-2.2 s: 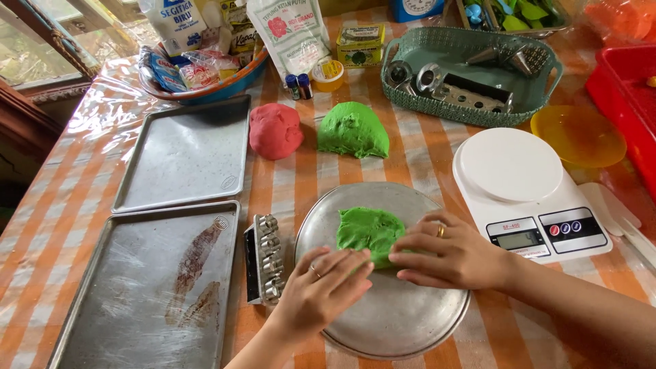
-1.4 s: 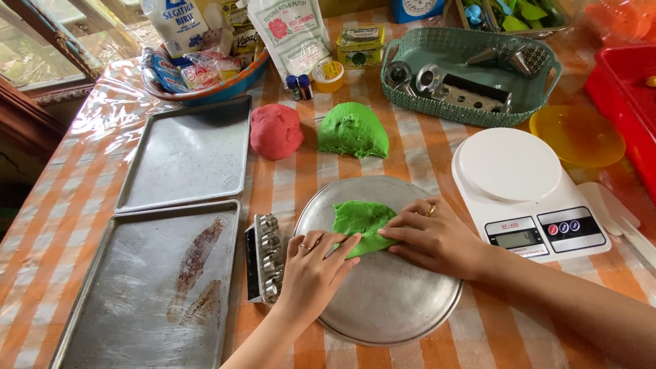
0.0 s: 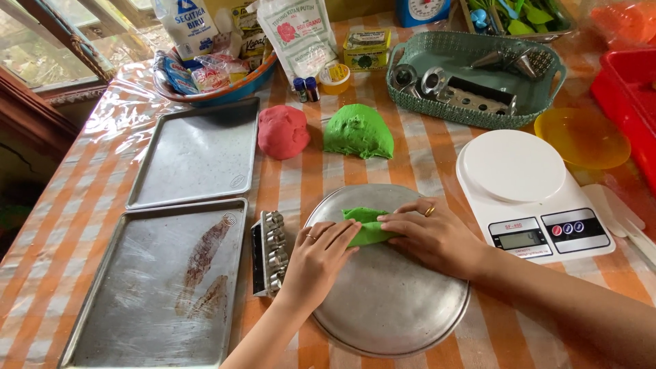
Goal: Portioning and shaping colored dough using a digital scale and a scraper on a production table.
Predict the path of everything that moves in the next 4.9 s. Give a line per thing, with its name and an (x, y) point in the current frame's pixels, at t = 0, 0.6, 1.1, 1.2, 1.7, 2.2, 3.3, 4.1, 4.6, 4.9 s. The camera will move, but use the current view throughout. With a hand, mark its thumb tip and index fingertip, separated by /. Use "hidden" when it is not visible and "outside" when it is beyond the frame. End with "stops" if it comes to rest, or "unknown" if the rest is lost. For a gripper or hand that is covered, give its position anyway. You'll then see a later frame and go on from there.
small piece of green dough: (368, 227) (374, 262) (378, 253) (381, 250) (382, 248) (384, 257) (384, 240) (381, 267) stops
round metal plate: (386, 270) (383, 270) (383, 270) (383, 270) (384, 265) (392, 279) (390, 287) stops
left hand: (354, 248)/(358, 225) (362, 286)/(366, 262) (370, 276)/(363, 235) (378, 282)/(369, 238) (371, 265)/(372, 233) (374, 270)/(369, 240) (377, 271)/(373, 227) (375, 287)/(366, 255) stops
right hand: (393, 243)/(384, 226) (401, 282)/(393, 262) (389, 305)/(367, 262) (387, 301)/(364, 256) (391, 262)/(376, 238) (394, 273)/(383, 239) (390, 263)/(382, 222) (391, 270)/(386, 255) (381, 265)/(380, 267) (373, 219)/(371, 216)

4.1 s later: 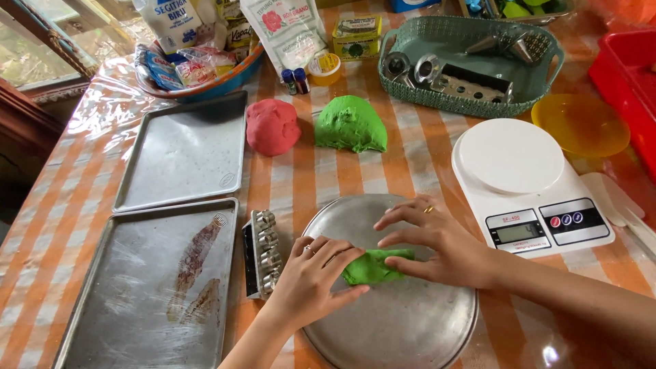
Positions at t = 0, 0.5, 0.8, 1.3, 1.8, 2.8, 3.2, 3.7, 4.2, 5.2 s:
small piece of green dough: (376, 266) (375, 269) (376, 269) (376, 269) (378, 267) (376, 266) (380, 266) (377, 262) (383, 293) (381, 296)
left hand: (370, 287)/(360, 254) (369, 286)/(362, 253) (368, 286)/(361, 252) (368, 287)/(361, 254) (366, 285)/(360, 252) (367, 285)/(361, 251) (368, 283)/(361, 251) (373, 282)/(365, 243) (396, 309)/(361, 274) (358, 266)/(356, 260)
right hand: (386, 269)/(380, 254) (375, 264)/(375, 266) (365, 219)/(362, 216) (302, 139)/(285, 121) (373, 173)/(389, 178) (394, 250)/(397, 242) (427, 173)/(433, 172) (409, 267)/(408, 260) (368, 273)/(358, 255) (370, 270)/(359, 263)

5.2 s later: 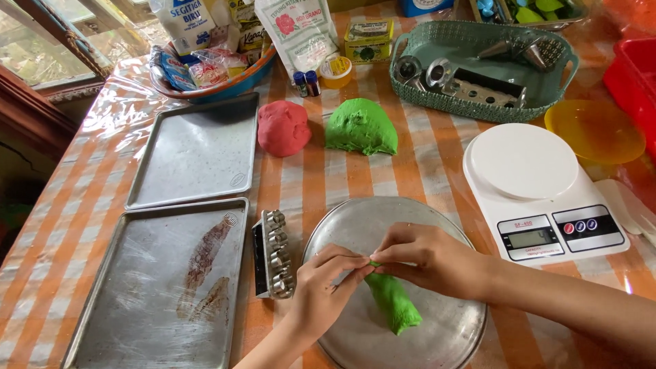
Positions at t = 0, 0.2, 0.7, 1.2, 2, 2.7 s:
small piece of green dough: (393, 298) (396, 290) (405, 315) (404, 307) (395, 278) (371, 260)
round metal plate: (395, 286) (395, 286) (406, 306) (403, 303) (395, 279) (390, 276)
left hand: (370, 267)/(368, 261) (362, 266)/(373, 257) (368, 281)/(376, 267) (378, 277)/(373, 270) (385, 288)/(376, 266) (380, 284)/(368, 261)
right hand: (382, 271)/(371, 264) (393, 254)/(376, 257) (389, 267)/(378, 261) (388, 272)/(388, 274) (406, 277)/(414, 249) (389, 288)/(368, 254)

